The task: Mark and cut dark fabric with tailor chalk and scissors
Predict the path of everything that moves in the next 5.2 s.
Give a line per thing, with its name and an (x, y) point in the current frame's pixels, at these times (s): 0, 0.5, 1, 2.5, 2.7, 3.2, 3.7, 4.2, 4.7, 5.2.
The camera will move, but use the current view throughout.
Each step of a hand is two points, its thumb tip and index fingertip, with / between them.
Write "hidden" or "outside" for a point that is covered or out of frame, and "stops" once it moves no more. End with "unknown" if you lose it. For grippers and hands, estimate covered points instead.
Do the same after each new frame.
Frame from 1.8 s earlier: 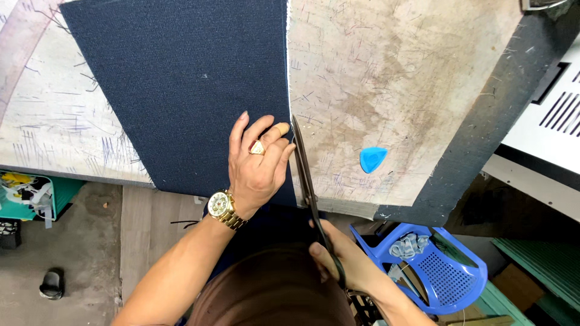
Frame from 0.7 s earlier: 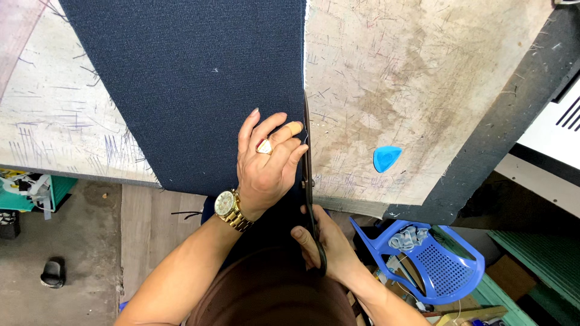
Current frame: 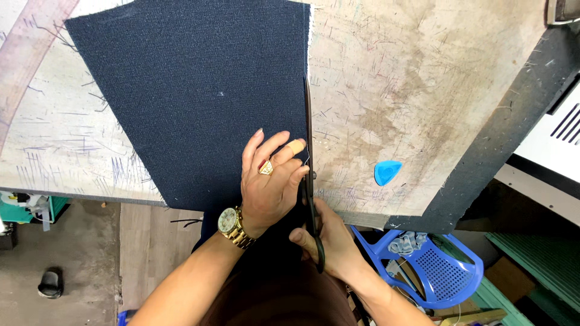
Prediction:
large tailor scissors: (310, 176) (310, 175) (310, 147) (309, 126) (308, 126) (393, 126) (465, 123) (470, 133) stops
small navy fabric piece: (208, 106) (208, 106) (208, 106) (208, 106) (208, 106) (208, 102) (198, 129) (199, 142) (199, 142) (209, 128)
thin white-edged fabric offcut: hidden hidden hidden (315, 7) (315, 7) (315, 7) (300, 79) hidden hidden hidden
left hand: (304, 166)/(299, 165) (301, 167)/(298, 166) (296, 172)/(293, 170) (299, 171)/(293, 164) (299, 173)/(294, 165) (273, 143)/(253, 106) (305, 102)/(294, 46) (316, 243)/(315, 235) (294, 207)/(304, 182) (260, 170)/(245, 129)
right hand: (287, 232)/(295, 208) (287, 227)/(295, 212) (290, 211)/(292, 194) (283, 186)/(285, 171) (285, 183)/(285, 175) (369, 176)/(371, 163) (449, 176)/(459, 157) (423, 187)/(428, 180) (319, 184)/(328, 171) (376, 176)/(399, 167)

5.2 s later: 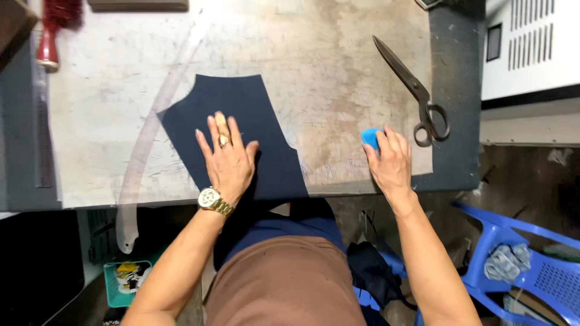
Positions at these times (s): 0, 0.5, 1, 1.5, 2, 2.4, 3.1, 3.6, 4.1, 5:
large tailor scissors: (418, 89) (418, 89) (418, 89) (418, 89) (418, 89) (413, 83) (329, 175) (324, 186) (336, 181) (317, 184)
blue triangular tailor chalk: (372, 138) (381, 155) (410, 178) (400, 184) (371, 168) (368, 156) stops
left hand: (273, 158)/(251, 126) (283, 177)/(269, 150) (332, 181)/(331, 159) (311, 181)/(305, 165) (338, 202)/(331, 199) (320, 190)/(314, 181) (297, 160)/(289, 163) (300, 161)/(289, 167) (292, 159)/(288, 164) (293, 161)/(289, 166)
right hand: (364, 146)/(378, 132) (380, 155)/(391, 146) (410, 178)/(422, 172) (400, 184)/(411, 178) (372, 168)/(380, 161) (419, 133)/(420, 123) (344, 212)/(344, 213) (345, 226)/(351, 231) (361, 216)/(364, 217) (334, 224)/(337, 226)

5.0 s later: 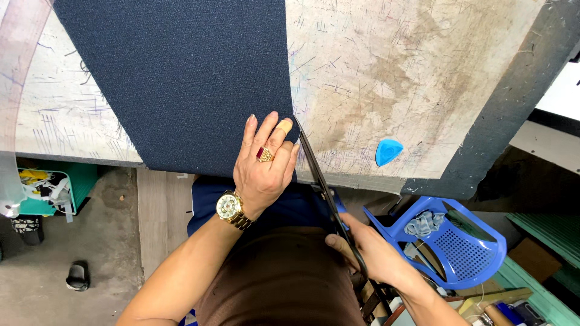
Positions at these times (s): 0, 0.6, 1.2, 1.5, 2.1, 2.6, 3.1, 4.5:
large tailor scissors: (324, 190) (323, 196) (320, 194) (315, 195) (300, 181) (297, 182) (297, 179) (473, 82)
blue triangular tailor chalk: (388, 151) (388, 151) (388, 151) (388, 151) (388, 151) (388, 151) (388, 151) (296, 175)
left hand: (297, 145)/(289, 149) (298, 145)/(289, 148) (296, 144)/(288, 149) (293, 145)/(285, 151) (291, 147)/(285, 150) (290, 145)/(285, 151) (292, 146)/(285, 150) (296, 198)/(294, 180)
right hand: (327, 235)/(327, 231) (319, 239)/(328, 244) (312, 239)/(322, 241) (307, 238)/(309, 242) (287, 226)/(290, 217) (281, 223)/(287, 218) (282, 222)/(285, 217) (298, 168)/(302, 161)

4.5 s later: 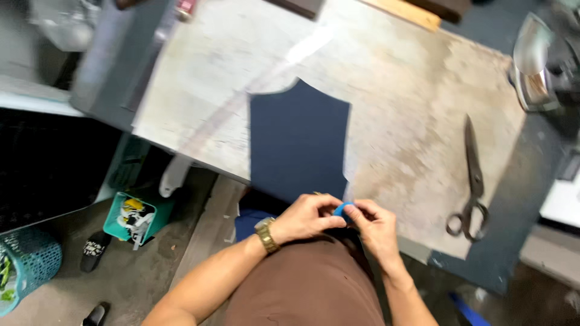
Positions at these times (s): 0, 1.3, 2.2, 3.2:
blue triangular tailor chalk: (343, 210) outside stops
small navy fabric piece: (298, 143) (298, 143) (298, 143) (320, 150)
translucent curved ruler: (236, 104) (226, 91) (100, 46) (111, 26)
left hand: (341, 217)/(342, 207) (180, 139)/(168, 128) (95, 68)/(104, 66) (291, 127)/(301, 107)
right hand: (344, 206)/(348, 204) (284, 97)/(289, 90) outside (278, 150)/(298, 148)

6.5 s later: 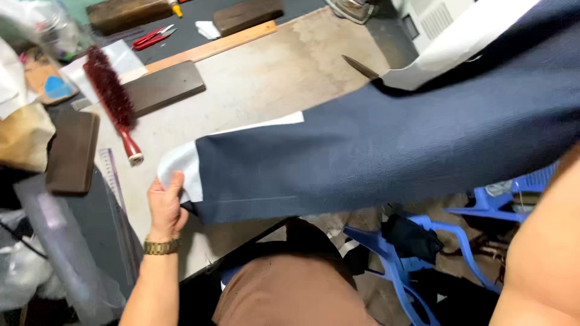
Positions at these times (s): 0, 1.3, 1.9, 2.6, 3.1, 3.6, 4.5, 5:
long navy panel with white interfacing: (381, 145) (280, 172) (279, 171) (279, 146) (281, 145) (286, 140) (326, 146) (296, 163)
left hand: (181, 172)/(177, 168) (164, 238)/(152, 238) (168, 242)/(165, 237) (144, 193)/(154, 190) (189, 214)/(179, 209) (348, 170)/(321, 139) (303, 155)/(306, 152) unknown
right hand: outside (395, 111)/(399, 107) (380, 134)/(379, 127) (380, 69)/(374, 77) (357, 115)/(361, 105) (355, 119)/(368, 101) outside outside

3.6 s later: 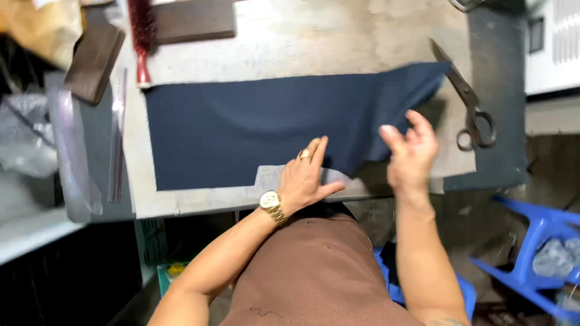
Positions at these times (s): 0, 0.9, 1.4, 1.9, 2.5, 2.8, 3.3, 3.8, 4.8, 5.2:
long navy panel with white interfacing: (295, 122) (341, 145) (287, 153) (200, 167) (126, 78) (126, 78) (126, 78) (126, 78) (107, 126) outside
dark jacket front with satin lining: hidden outside outside outside (421, 164) (349, 148) (274, 66) (264, 53) (254, 78) (254, 78)
left hand: (343, 184)/(326, 137) (312, 145)/(317, 142) unknown
right hand: (381, 129)/(409, 112) outside outside outside (525, 295)/(563, 282) (420, 98)/(428, 83) (345, 117)/(348, 99) (362, 2)/(362, 17) (214, 166)/(213, 159) (140, 193)/(141, 155)

